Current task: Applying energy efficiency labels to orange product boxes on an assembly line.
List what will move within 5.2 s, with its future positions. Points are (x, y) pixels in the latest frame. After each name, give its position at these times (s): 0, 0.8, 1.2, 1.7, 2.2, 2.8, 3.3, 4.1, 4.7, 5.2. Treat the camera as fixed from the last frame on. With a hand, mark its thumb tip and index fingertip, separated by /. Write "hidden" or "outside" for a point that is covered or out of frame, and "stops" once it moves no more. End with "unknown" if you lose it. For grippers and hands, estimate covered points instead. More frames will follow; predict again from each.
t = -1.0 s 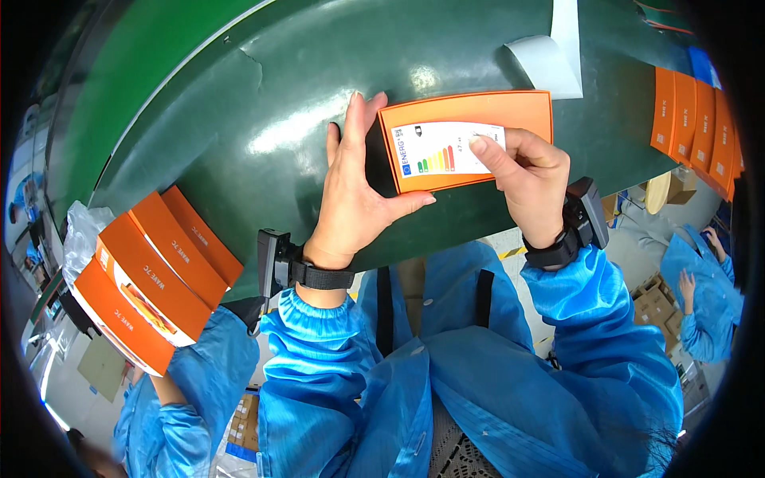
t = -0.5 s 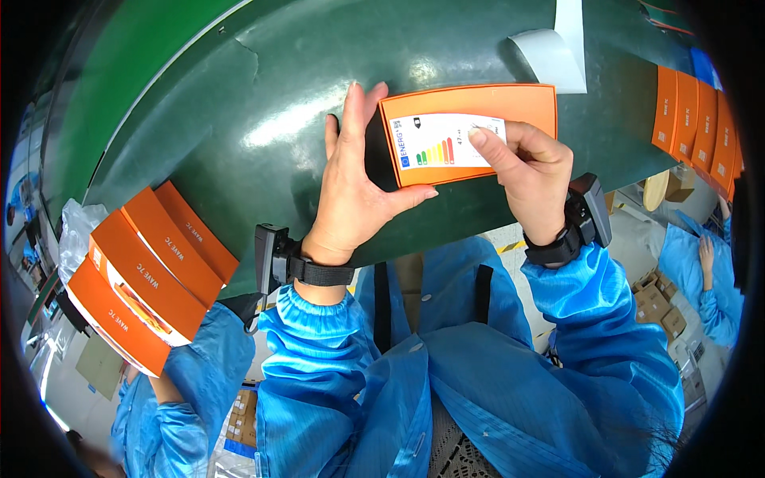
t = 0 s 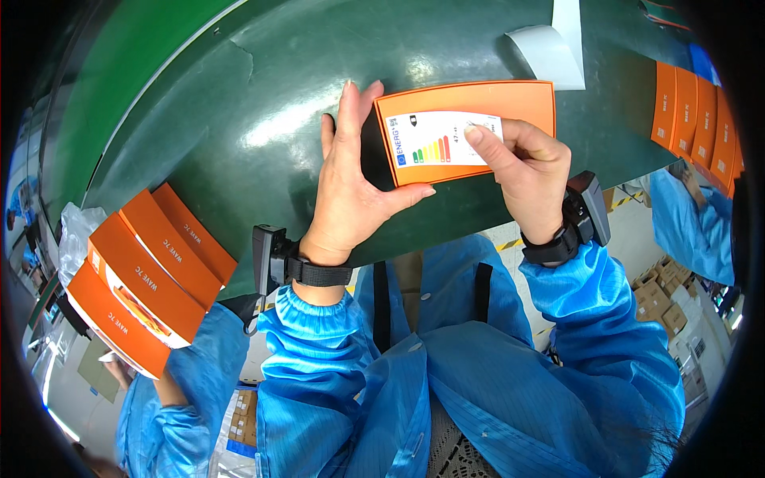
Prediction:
orange product box: hidden hidden (463, 126) (466, 124) (442, 126) hidden hidden hidden hidden hidden
white energy efficiency label: (442, 140) (434, 138) (434, 133) (432, 134) (425, 129) hidden hidden hidden hidden hidden
stack of three orange product boxes: (161, 259) (161, 259) (161, 259) (161, 259) (161, 259) (161, 259) (161, 259) (186, 224) (226, 242) (334, 129)
right hand: (472, 137)/(474, 127) (463, 132)/(469, 128) (466, 131)/(505, 118) (435, 199)/(468, 107) (474, 155)/(485, 72) unknown

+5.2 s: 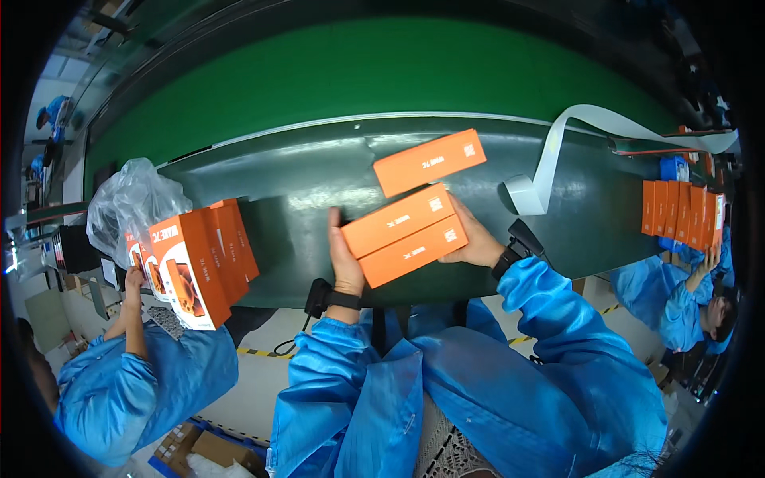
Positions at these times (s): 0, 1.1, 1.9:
stack of three orange product boxes: (411, 216) (406, 228) (427, 222)
left hand: (336, 226)/(342, 211) (336, 182)/(357, 217) (364, 251)/(358, 223)
right hand: (446, 258)/(450, 189) (468, 176)/(457, 206) (488, 212)/(464, 195)

